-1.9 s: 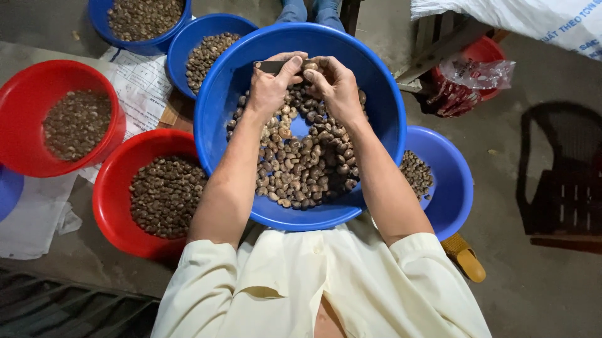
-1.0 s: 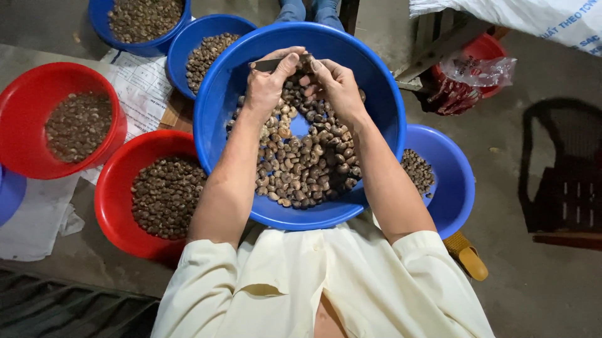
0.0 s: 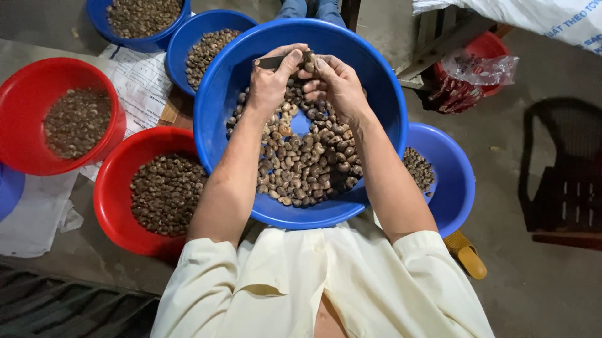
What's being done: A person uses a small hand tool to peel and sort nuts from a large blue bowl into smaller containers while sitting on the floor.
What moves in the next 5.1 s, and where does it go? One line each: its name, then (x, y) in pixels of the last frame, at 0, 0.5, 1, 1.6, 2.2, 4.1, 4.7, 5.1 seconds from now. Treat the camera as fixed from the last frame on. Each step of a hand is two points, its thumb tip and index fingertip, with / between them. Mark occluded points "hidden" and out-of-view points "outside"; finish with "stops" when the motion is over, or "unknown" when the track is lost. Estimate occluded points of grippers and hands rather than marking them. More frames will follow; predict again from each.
left hand: (300, 58)/(305, 49) (302, 58)/(306, 51) (300, 57)/(303, 51) (301, 59)/(307, 53) (294, 57)/(297, 52) (294, 55)/(300, 53) (297, 63)/(302, 61) (296, 62)/(300, 60)
right hand: (320, 61)/(310, 59) (311, 67)/(307, 56) (310, 69)/(307, 57) (312, 66)/(309, 57) (421, 74)/(434, 59) unknown

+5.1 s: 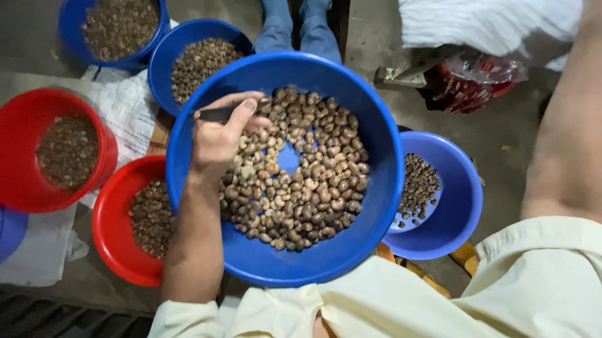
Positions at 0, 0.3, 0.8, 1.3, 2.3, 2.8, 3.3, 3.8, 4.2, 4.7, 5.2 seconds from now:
small dark peeling knife: (222, 113) (223, 103) (235, 106) (238, 117) (231, 116) (236, 111) (241, 105) (243, 111) (250, 108) (238, 117) (238, 114)
brown cashew nut: hidden hidden hidden (282, 107) (277, 104) (298, 105) hidden hidden hidden hidden hidden
left hand: (251, 103)/(258, 98) (254, 94)/(258, 80) (254, 101)/(258, 93) (267, 111)/(272, 99) (263, 112)/(272, 101) (262, 106)/(267, 93) (264, 106)/(268, 96) (264, 105)/(271, 96) (267, 106)/(273, 97) stops
right hand: outside/(557, 7) (358, 67)/(354, 69) (282, 129)/(271, 115) (289, 107)/(278, 95) (280, 116)/(281, 97) (301, 112)/(301, 97) (421, 170)/(430, 163) (299, 118)/(293, 106) (287, 123)/(289, 113) (280, 109)/(285, 94) (279, 114)/(282, 99)

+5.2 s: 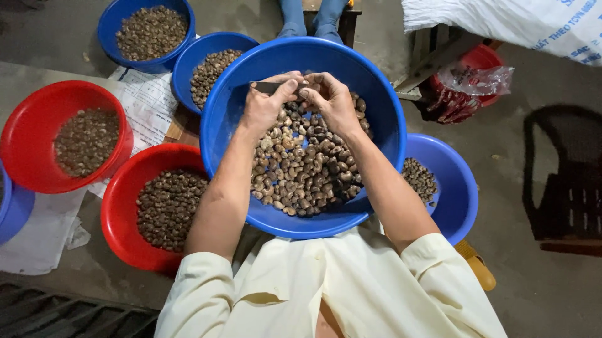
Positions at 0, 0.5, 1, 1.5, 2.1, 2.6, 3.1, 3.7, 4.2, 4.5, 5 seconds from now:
small dark peeling knife: (269, 86) (267, 86) (265, 86) (266, 86) (256, 82) (263, 78) (252, 79) (262, 85) (255, 81) stops
left hand: (296, 79)/(297, 77) (295, 79)/(296, 78) (295, 79)/(298, 77) (294, 77)/(299, 73) (280, 75)/(284, 66) (285, 73)/(288, 64) (271, 71)/(274, 64) (287, 80)/(292, 74) (284, 75)/(288, 68) stops
right hand: (302, 91)/(304, 80) (299, 94)/(304, 82) (303, 95)/(304, 87) (309, 87)/(303, 90) (430, 143)/(429, 151) (392, 108)/(386, 91) (279, 121)/(271, 110) (295, 90)/(301, 58) (297, 92)/(302, 53) (299, 91)/(304, 51) (296, 89)/(296, 69)

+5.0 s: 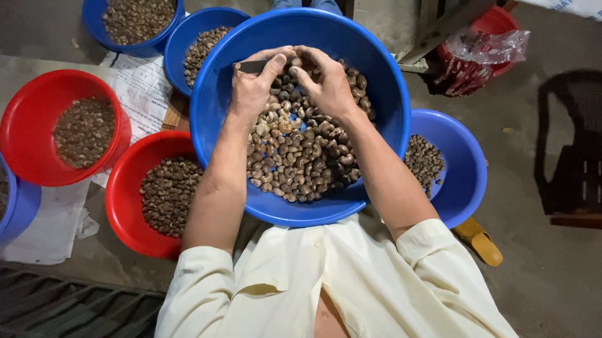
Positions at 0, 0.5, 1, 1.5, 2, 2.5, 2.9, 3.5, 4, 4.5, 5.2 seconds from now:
small dark peeling knife: (255, 66) (258, 66) (259, 67) (255, 63) (244, 84) (233, 102) (246, 101) (244, 82) (261, 74) (259, 76) (252, 76)
left hand: (282, 59)/(286, 51) (285, 59)/(287, 50) (287, 59)/(291, 48) (284, 57)/(286, 46) (258, 50)/(262, 44) (256, 92)/(256, 81) (261, 93)/(259, 83) (267, 68)/(274, 62) (287, 61)/(290, 55) (286, 70)/(290, 61) (279, 67)/(286, 58)
right hand: (296, 72)/(296, 50) (306, 57)/(295, 49) (315, 54)/(297, 48) (313, 51)/(300, 47) (462, 107)/(454, 97) (444, 119)/(444, 113) (307, 122)/(307, 115) (300, 98)/(298, 94) (298, 62)/(298, 61) (295, 81)/(296, 65) (298, 75)/(298, 67)

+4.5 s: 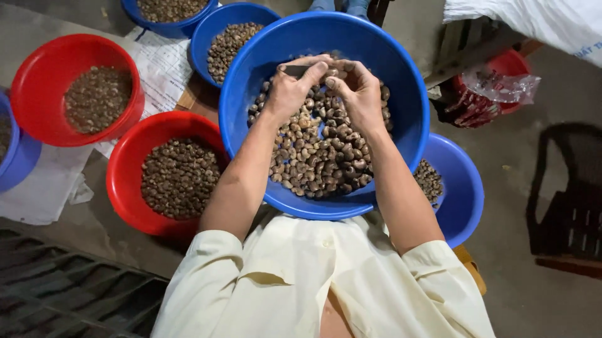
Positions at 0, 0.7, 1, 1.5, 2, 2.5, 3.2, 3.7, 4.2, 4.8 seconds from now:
small dark peeling knife: (297, 70) (293, 68) (301, 72) (292, 67) (294, 65) (289, 69) (295, 74) (300, 67) (301, 69) (311, 61)
brown cashew nut: hidden hidden hidden hidden hidden hidden (330, 72) (336, 65) (337, 66) (344, 62)
left hand: (325, 68)/(329, 61) (321, 64)/(328, 56) (327, 68)/(335, 59) (319, 59)/(324, 50) (318, 59)/(324, 52) (310, 62)/(313, 56) (321, 65)/(325, 62) (326, 62)/(333, 58) (328, 62)/(333, 57) (338, 57)/(344, 51)
right hand: (330, 81)/(333, 66) (335, 76)/(334, 68) (345, 68)/(335, 68) (381, 73)/(375, 66) (447, 159)/(448, 168) (310, 139)/(308, 125) (337, 72)/(337, 70) (342, 71)/(335, 69) (343, 73)/(337, 70) (349, 68)/(348, 64)

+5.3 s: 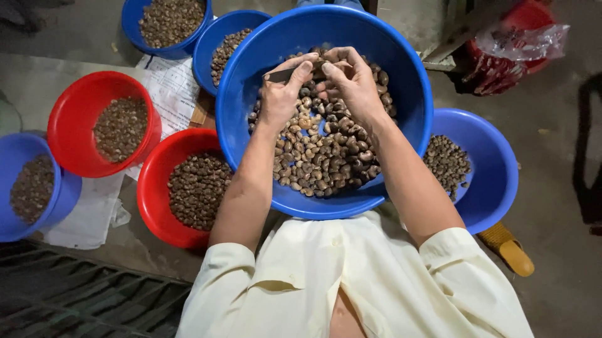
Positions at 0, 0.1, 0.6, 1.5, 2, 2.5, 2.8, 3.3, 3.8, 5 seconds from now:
small dark peeling knife: (282, 75) (282, 75) (283, 80) (274, 72) (278, 74) (290, 78) (282, 80) (276, 78) (271, 79) (269, 79)
brown cashew nut: hidden hidden hidden hidden hidden hidden (309, 79) (310, 71) (308, 69) (305, 67)
left hand: (309, 67)/(312, 58) (308, 68)/(313, 59) (304, 71)/(311, 61) (293, 66)/(295, 59) (297, 67)/(297, 56) (302, 73)/(302, 63) (301, 74)/(305, 65) (300, 71)/(303, 62) (296, 71)/(300, 60) (296, 70)/(299, 59)
right hand: (327, 66)/(326, 57) (330, 64)/(327, 58) (319, 74)/(319, 59) (444, 141)/(451, 141) (339, 93)/(335, 79) (328, 105)/(327, 101) (307, 82)/(309, 84) (308, 76)/(306, 62) stops

